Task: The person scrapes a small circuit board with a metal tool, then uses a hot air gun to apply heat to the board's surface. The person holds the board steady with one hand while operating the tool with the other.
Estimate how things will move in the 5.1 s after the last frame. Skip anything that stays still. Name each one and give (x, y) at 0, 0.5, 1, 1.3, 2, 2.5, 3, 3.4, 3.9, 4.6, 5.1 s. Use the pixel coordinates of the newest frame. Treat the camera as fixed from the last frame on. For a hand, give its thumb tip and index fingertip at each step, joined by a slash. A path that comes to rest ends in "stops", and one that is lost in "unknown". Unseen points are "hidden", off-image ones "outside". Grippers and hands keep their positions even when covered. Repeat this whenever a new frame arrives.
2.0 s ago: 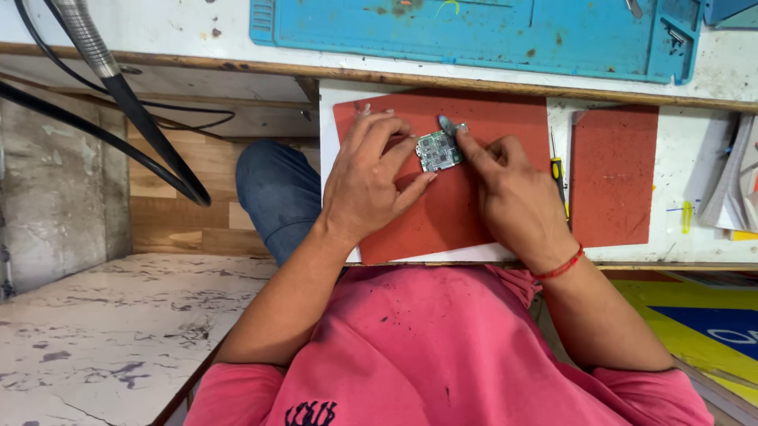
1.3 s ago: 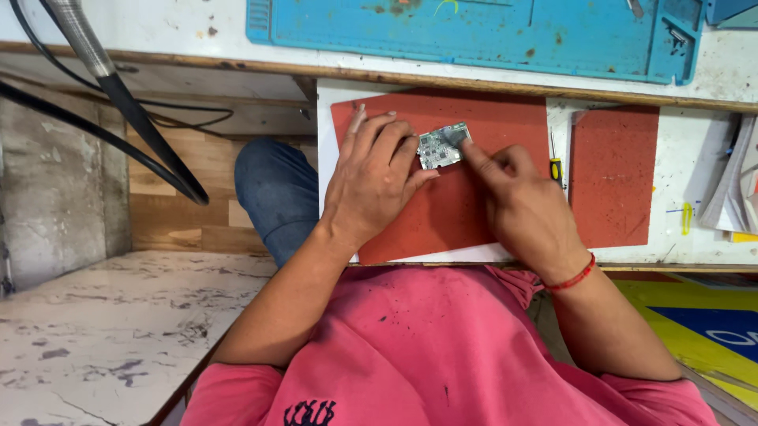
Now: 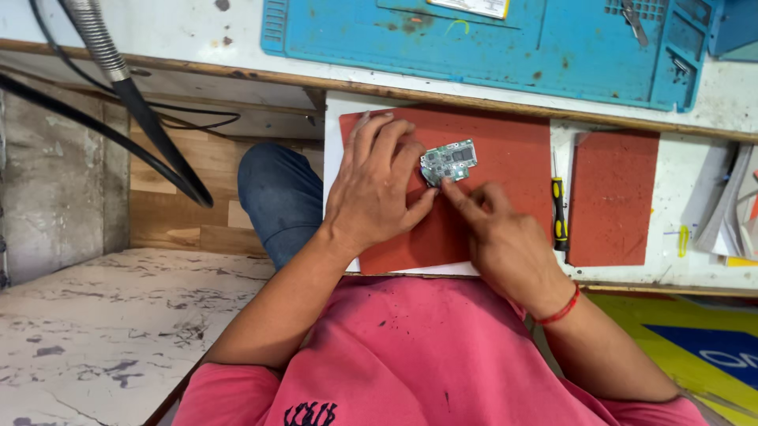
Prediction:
small grey-green cleaning brush: (435, 174) (432, 175) (440, 167) (460, 140) (459, 149) (455, 137) (460, 156) (441, 174) (441, 167) (465, 144) (464, 136)
right hand: (484, 225)/(449, 177) (480, 218)/(447, 179) (487, 214)/(454, 174) (494, 196)/(472, 151) (498, 202)/(473, 161) (494, 199)/(469, 154) (492, 209)/(467, 163) (493, 225)/(460, 179) (485, 215)/(454, 171) (497, 198)/(475, 155) (491, 185)/(471, 148)

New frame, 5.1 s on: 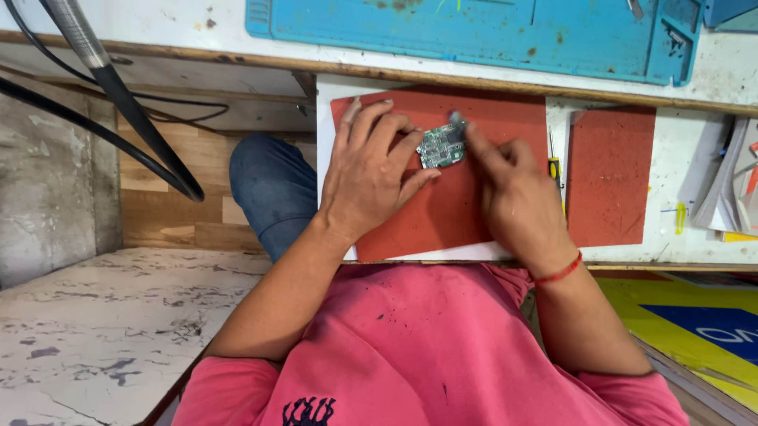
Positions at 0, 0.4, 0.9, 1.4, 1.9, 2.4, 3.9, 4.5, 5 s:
small grey-green cleaning brush: (458, 122) (429, 158) (438, 158) (443, 158) (434, 162) (445, 155) (459, 138) (445, 158) (438, 164)
right hand: (486, 171)/(466, 133) (479, 199)/(442, 157) (491, 199)/(454, 160) (492, 206)/(460, 159) (480, 205)/(447, 161) (490, 199)/(457, 157) (497, 195)/(470, 148) (490, 200)/(459, 161) (484, 206)/(449, 167)

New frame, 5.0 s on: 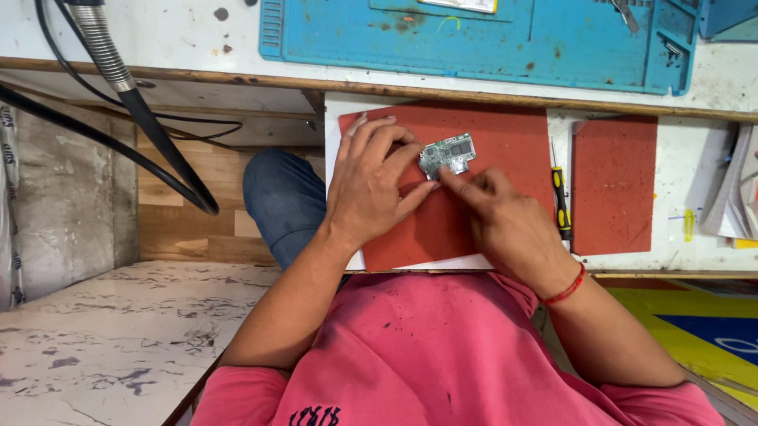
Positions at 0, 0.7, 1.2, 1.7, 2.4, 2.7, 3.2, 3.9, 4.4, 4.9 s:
small grey-green cleaning brush: (432, 167) (429, 169) (428, 164) (430, 161) (432, 163) (431, 163) (447, 151) (429, 169) stops
right hand: (479, 208)/(443, 169) (477, 208)/(442, 166) (478, 208)/(440, 162) (481, 204)/(442, 162) (483, 204)/(443, 164) (480, 202)/(442, 164) (492, 195)/(459, 152) (479, 207)/(439, 164) stops

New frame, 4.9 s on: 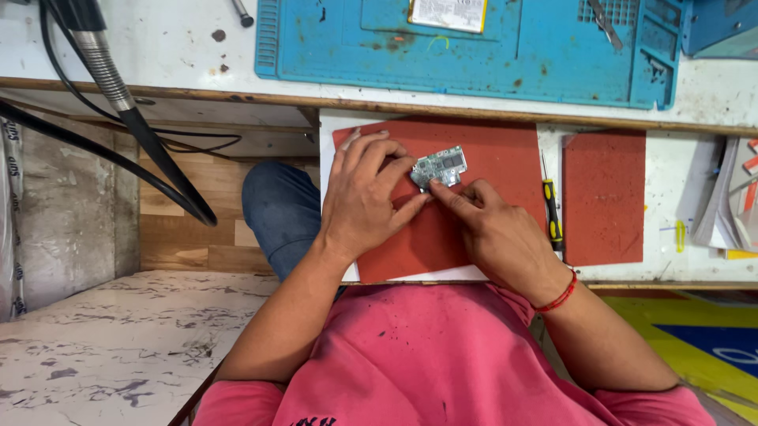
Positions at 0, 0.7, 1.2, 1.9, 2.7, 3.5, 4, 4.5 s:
small grey-green cleaning brush: (422, 180) (440, 165) (437, 158) (431, 173) (451, 179) (437, 167) (449, 161) (445, 153)
right hand: (473, 216)/(433, 176) (485, 208)/(453, 167) (482, 207)/(449, 165) (486, 207)/(451, 167) (489, 224)/(459, 177) (487, 207)/(451, 172) (498, 209)/(465, 167) (492, 202)/(459, 159)

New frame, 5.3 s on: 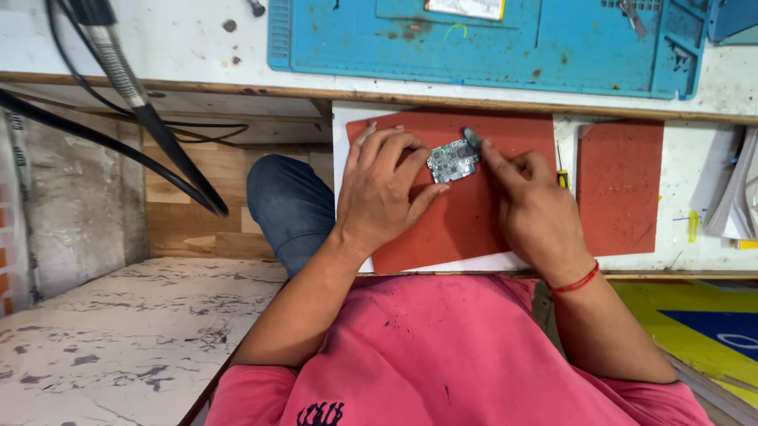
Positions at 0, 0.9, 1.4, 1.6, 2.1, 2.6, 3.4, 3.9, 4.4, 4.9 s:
small grey-green cleaning brush: (473, 138) (438, 169) (438, 172) (438, 171) (434, 172) (441, 174) (445, 156) (459, 152) (469, 140) (456, 140)
right hand: (508, 197)/(487, 159) (486, 210)/(449, 172) (487, 209)/(448, 171) (486, 208)/(448, 170) (481, 211)/(444, 170) (488, 210)/(452, 172) (486, 204)/(456, 162) (491, 196)/(467, 161) (497, 188)/(481, 147) (491, 193)/(470, 154)

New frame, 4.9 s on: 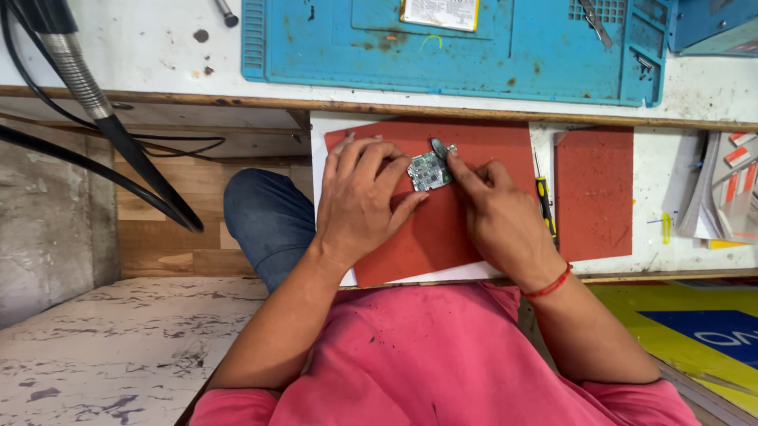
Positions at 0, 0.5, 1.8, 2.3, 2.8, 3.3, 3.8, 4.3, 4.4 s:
small grey-green cleaning brush: (439, 148) (449, 147) (424, 186) (423, 190) (425, 183) (421, 172) (417, 179) (421, 173) (442, 155)
right hand: (476, 200)/(454, 162) (473, 195)/(460, 156) (478, 216)/(437, 173) (475, 223)/(443, 184) (475, 221)/(443, 178) (470, 215)/(436, 174) (470, 212)/(435, 171) (468, 211)/(441, 167) (473, 208)/(450, 164)

